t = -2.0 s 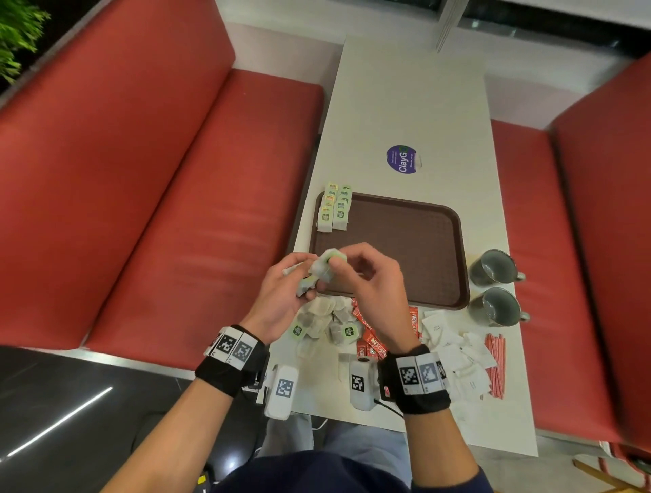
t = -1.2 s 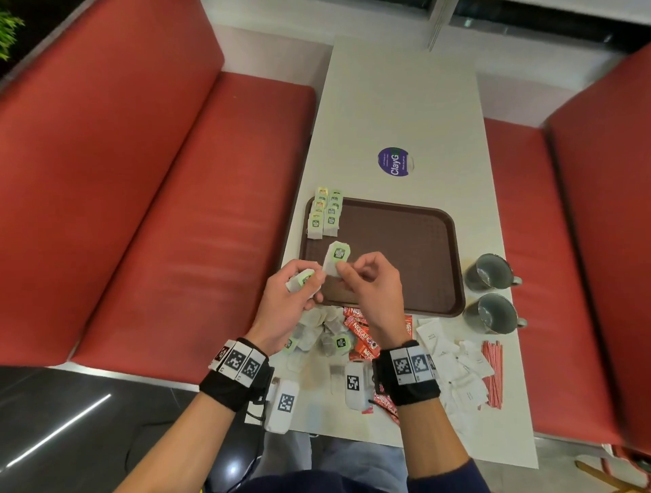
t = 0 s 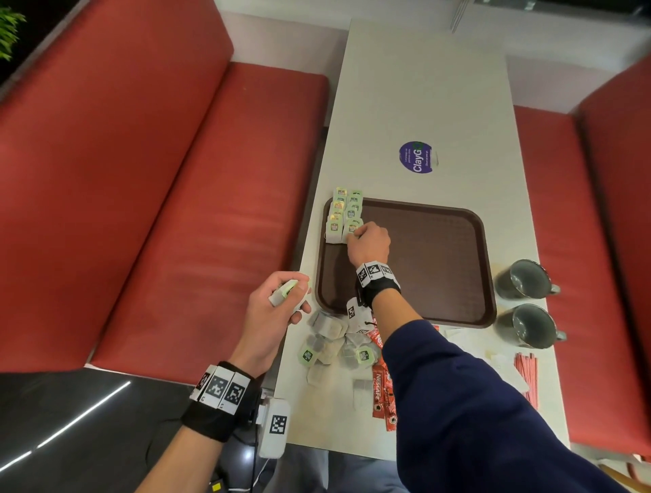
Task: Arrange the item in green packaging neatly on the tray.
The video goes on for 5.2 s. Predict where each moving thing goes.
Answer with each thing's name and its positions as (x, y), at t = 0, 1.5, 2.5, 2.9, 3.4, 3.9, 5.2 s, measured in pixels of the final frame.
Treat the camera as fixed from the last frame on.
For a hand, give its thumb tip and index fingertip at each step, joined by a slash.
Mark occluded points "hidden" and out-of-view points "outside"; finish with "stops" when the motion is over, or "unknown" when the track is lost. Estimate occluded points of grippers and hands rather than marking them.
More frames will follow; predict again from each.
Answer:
green-tagged tea bag: hidden (333, 287) (355, 282) (377, 268) (348, 269) (342, 238) (335, 239)
green-tagged tea bag: hidden hidden hidden (351, 306) (331, 295) (313, 285) (330, 287)
green-tagged tea bag: hidden hidden hidden hidden hidden (298, 277) (310, 281)
bunch of green-tagged tea bags: (285, 293) (318, 299) (329, 298) (330, 305) (323, 289) (298, 286) (307, 291)
left hand: (303, 286)/(305, 284) (335, 297)/(330, 276) (351, 293)/(343, 285) (344, 301)/(343, 296) (339, 280)/(339, 279) (303, 283)/(300, 264) (322, 286)/(316, 267)
right hand: (353, 235)/(357, 234) (346, 284)/(353, 294) (373, 272)/(373, 282) (395, 262)/(389, 269) (353, 281)/(368, 267) (349, 242)/(352, 240) (341, 278)/(345, 279)

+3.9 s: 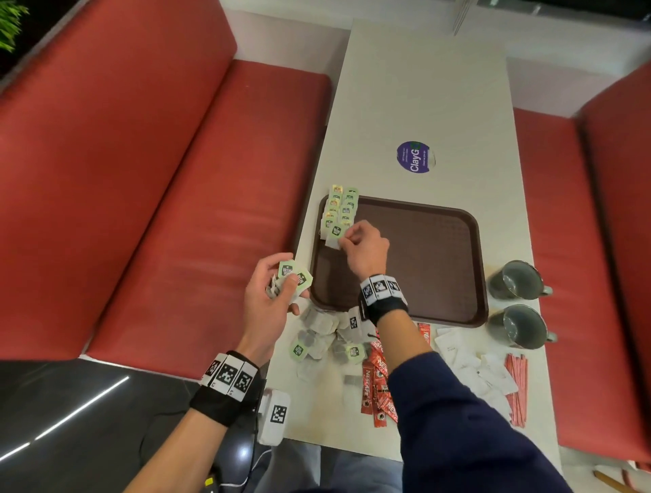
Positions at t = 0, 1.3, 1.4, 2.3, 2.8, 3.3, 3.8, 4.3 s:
green-tagged tea bag: (302, 278) (318, 280) (321, 278) (363, 245) (345, 235) stops
green-tagged tea bag: (288, 270) (299, 275) (301, 279) (332, 285) (310, 282) (309, 280) (305, 280) (323, 282)
bunch of green-tagged tea bags: (288, 280) (296, 284) (296, 287) (319, 290) (301, 288) (300, 286) (296, 287) (303, 290)
left hand: (294, 276)/(291, 258) (311, 279)/(306, 260) (314, 282)/(310, 265) (331, 285)/(330, 275) (314, 288)/(312, 272) (313, 288)/(312, 273) (308, 287)/(307, 272) (322, 288)/(317, 268)
right hand: (342, 239)/(346, 237) (330, 272)/(334, 274) (335, 268)/(338, 268) (368, 253)/(370, 253) (351, 237)/(357, 236) (340, 246)/(353, 242) (343, 239)/(354, 236) (329, 280)/(332, 280)

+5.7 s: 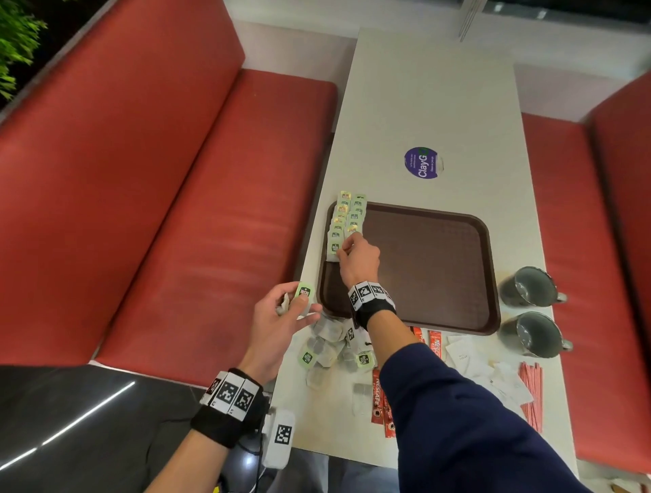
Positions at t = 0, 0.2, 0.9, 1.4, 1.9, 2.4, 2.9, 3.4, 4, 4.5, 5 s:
green-tagged tea bag: (303, 294) (303, 292) (329, 290) (339, 289) (364, 262) (353, 251) stops
green-tagged tea bag: hidden hidden hidden hidden hidden (309, 302) (315, 303) (322, 312) (357, 304) (367, 296) (353, 276)
bunch of green-tagged tea bags: (292, 301) (292, 300) (302, 302) (315, 301) hidden hidden hidden hidden hidden hidden hidden
left hand: (304, 295)/(304, 287) (304, 293)/(302, 285) (321, 292)/(323, 288) (329, 289)/(331, 287) (323, 299)/(319, 284) (323, 307)/(316, 293) (327, 302)/(325, 302) (338, 315)/(320, 313) (351, 307)/(337, 279) (358, 304)/(353, 290) (343, 287)/(342, 282)
right hand: (343, 249)/(345, 249) (342, 245)/(345, 247) (333, 288)/(335, 287) (340, 290)/(340, 287) (365, 268)/(375, 263) (357, 254)/(360, 252) (356, 247)/(365, 248) (337, 289)/(345, 302) (362, 293)/(370, 296) (378, 289)/(379, 288) (360, 284)/(371, 285)

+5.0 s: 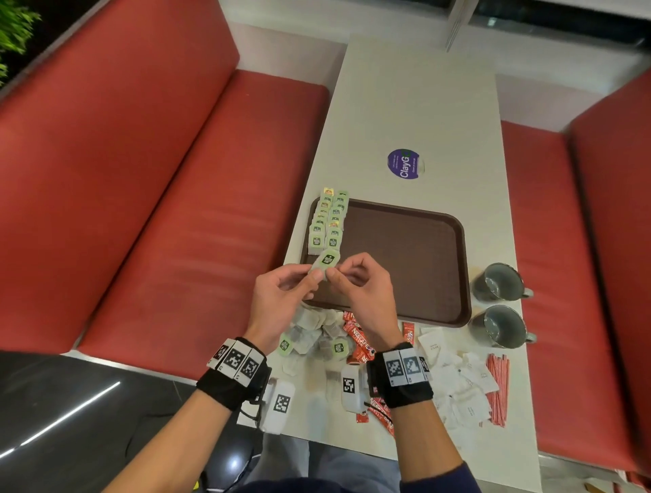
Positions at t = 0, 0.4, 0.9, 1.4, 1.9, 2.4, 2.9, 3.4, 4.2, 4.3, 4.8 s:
green-tagged tea bag: (325, 262) (318, 248) (315, 252) stops
green-tagged tea bag: hidden hidden hidden hidden (323, 309) (333, 306) (325, 295) (343, 259) (332, 254) stops
green-tagged tea bag: hidden hidden hidden hidden (290, 337) (304, 324) (309, 303) (301, 292) (290, 288) (287, 285) (289, 271)
green-tagged tea bag: hidden hidden hidden hidden hidden hidden hidden (302, 321) (299, 316) (298, 313) (304, 294)
left hand: (315, 273)/(316, 269) (290, 303)/(290, 301) (280, 316)/(284, 315) (298, 348)/(283, 331) (301, 349)/(290, 339) (309, 328)/(325, 305) (320, 311)/(326, 308) (300, 294)/(313, 293) (287, 295)/(295, 286) (285, 292)/(292, 283) (290, 277)/(292, 272)
right hand: (332, 270)/(343, 273) (328, 254)/(327, 252) (325, 252)/(325, 252) (298, 320)/(329, 307) (326, 325)/(335, 328) (323, 318)/(332, 323) (330, 304)/(338, 301) (346, 269)/(352, 269) (335, 254)/(341, 261) (330, 250)/(335, 264) (299, 294)/(305, 300)

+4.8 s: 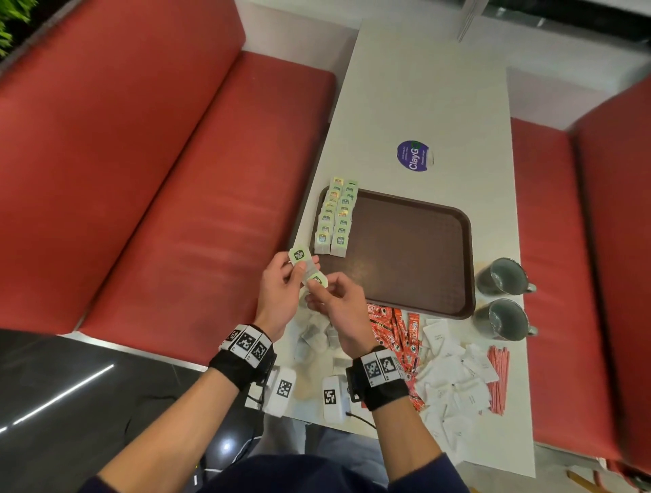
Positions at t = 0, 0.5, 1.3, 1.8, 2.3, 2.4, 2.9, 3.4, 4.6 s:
green-tagged tea bag: (301, 258) (319, 254) (321, 249) (322, 248) (324, 242) stops
green-tagged tea bag: (316, 282) (342, 257) (339, 251) (339, 250) (340, 242) stops
left hand: (302, 265)/(304, 260) (311, 252)/(311, 252) (317, 252)/(312, 237) (318, 262)/(322, 245) (319, 254)/(324, 237) (320, 253)/(324, 237) (324, 261)/(321, 236) (319, 264)/(317, 237) (318, 336)/(313, 324)
right hand: (311, 282)/(316, 288) (348, 259)/(347, 251) (345, 255)/(351, 244) (336, 261)/(342, 245) (337, 252)/(343, 236) (337, 250)/(343, 235) (367, 225)/(369, 217) (358, 203)/(352, 206) (337, 333)/(329, 317)

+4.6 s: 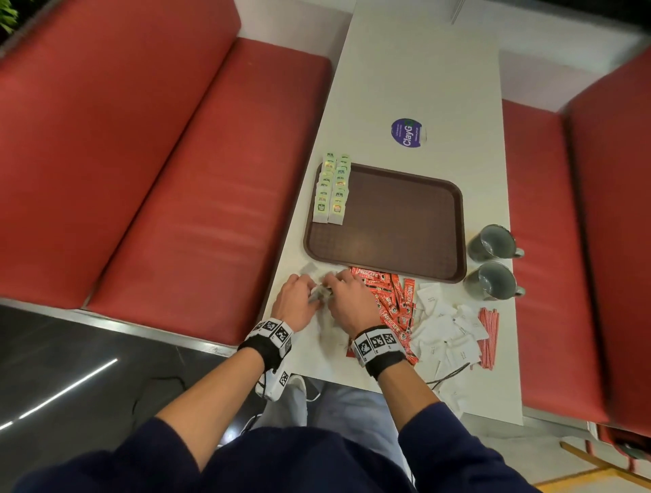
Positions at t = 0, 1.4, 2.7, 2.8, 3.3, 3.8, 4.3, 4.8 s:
green-tagged tea bag: hidden (351, 265) (336, 216) (328, 217) (319, 212) stops
green-tagged tea bag: hidden hidden (311, 255) (306, 255) (298, 249) (304, 237) (323, 241) (326, 228)
small bunch of tea bags: (317, 293) (339, 275) (299, 247) (293, 248) (285, 244) (288, 239) (296, 243) (302, 238)
left hand: (317, 299)/(312, 288) (363, 268)/(357, 264) (313, 241)/(316, 239) (307, 242)/(309, 242) (304, 237)/(303, 238) (312, 236)/(302, 234) (322, 243)/(313, 245) (321, 228)/(320, 234)
right hand: (335, 295)/(327, 281) (356, 263)/(353, 271) (342, 220)/(341, 215) (334, 218)/(332, 213) (324, 210)/(327, 207) (312, 201)/(316, 213) (334, 236)/(335, 239) (329, 241)/(339, 230)

